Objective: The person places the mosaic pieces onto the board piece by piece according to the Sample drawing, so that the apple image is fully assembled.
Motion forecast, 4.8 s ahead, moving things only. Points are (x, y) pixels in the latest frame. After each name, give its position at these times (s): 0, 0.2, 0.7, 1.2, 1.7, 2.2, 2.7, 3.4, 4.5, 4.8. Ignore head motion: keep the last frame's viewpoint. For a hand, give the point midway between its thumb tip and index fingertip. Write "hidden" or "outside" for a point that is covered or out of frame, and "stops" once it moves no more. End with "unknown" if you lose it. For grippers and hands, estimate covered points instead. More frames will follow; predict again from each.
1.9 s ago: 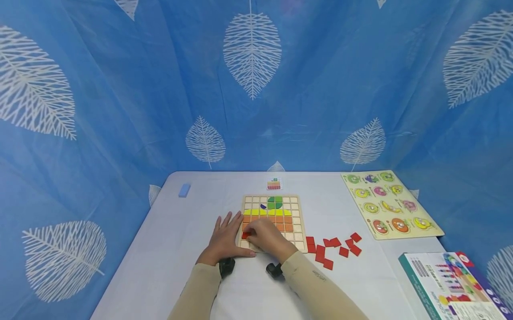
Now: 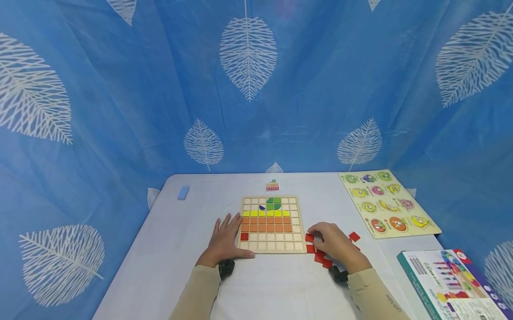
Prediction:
red square mosaic tile: (309, 238) (310, 237) (293, 232) (258, 237) (253, 237) stops
red square mosaic tile: (310, 249) (310, 249) (310, 249) (310, 249) (310, 249) (310, 249) (310, 249) (310, 248) (281, 236) (266, 237)
right hand: (313, 240) (313, 239) (296, 234) (260, 238) (255, 238) (262, 236) (309, 240) (312, 252) (281, 239) (267, 238)

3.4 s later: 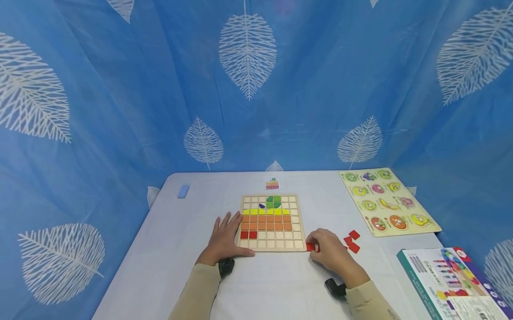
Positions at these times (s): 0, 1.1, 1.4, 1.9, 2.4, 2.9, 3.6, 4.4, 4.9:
red square mosaic tile: (310, 247) (280, 234) (265, 235) stops
red square mosaic tile: (321, 250) (321, 250) (321, 250) (321, 250) (321, 250) (321, 250) (325, 249) (309, 235) (281, 227)
right hand: (312, 250) (281, 238) (267, 237) (263, 235) (279, 235) (318, 251) (323, 253) (307, 238) (280, 229)

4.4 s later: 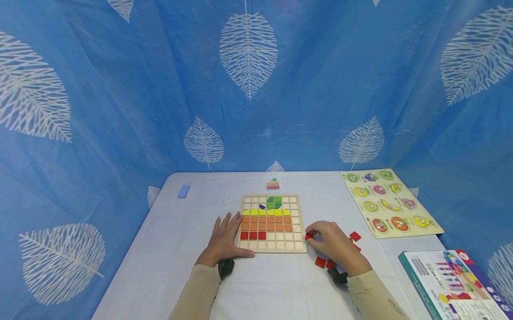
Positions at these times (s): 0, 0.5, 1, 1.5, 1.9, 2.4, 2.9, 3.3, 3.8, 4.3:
red square mosaic tile: (309, 236) (281, 228) (271, 235) stops
red square mosaic tile: (321, 262) (321, 262) (321, 262) (321, 262) (321, 262) (321, 262) (321, 263) (317, 260) (297, 242) (281, 235)
right hand: (307, 239) (280, 230) (270, 237) (274, 236) (299, 237) (320, 265) (320, 265) (316, 261) (297, 244) (281, 237)

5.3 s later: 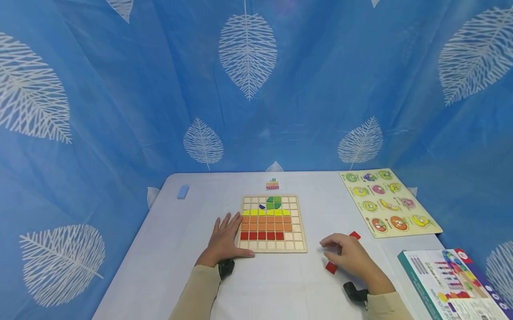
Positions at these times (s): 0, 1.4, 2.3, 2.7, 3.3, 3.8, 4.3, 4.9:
red square mosaic tile: (331, 268) (309, 254) (289, 236) stops
right hand: (323, 251) (307, 256) (288, 238) (291, 237) (344, 235) (343, 243) (328, 244) (327, 242)

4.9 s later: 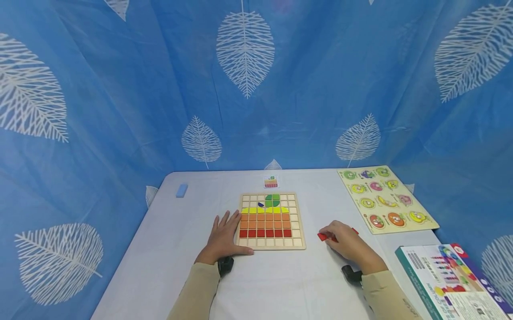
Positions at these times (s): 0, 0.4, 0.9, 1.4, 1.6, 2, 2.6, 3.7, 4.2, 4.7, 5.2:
red rounded mosaic tile: (323, 236) (321, 237) (316, 230) (279, 230) (267, 233) (255, 235) (244, 241) stops
right hand: (325, 239) (323, 241) (314, 235) (279, 235) (269, 235) (256, 237) (244, 240) stops

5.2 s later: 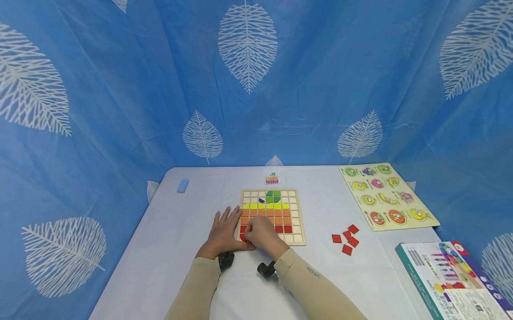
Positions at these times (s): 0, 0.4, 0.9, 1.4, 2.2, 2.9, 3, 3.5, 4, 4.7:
red square mosaic tile: (337, 238) (337, 238) (337, 238) (337, 238) (337, 239) (337, 238) (337, 238) (335, 239) (321, 233) (263, 233)
right hand: (248, 238) (248, 236) (284, 222) (332, 234) (341, 246) (341, 245) (341, 245) (337, 242) (320, 236) (261, 237)

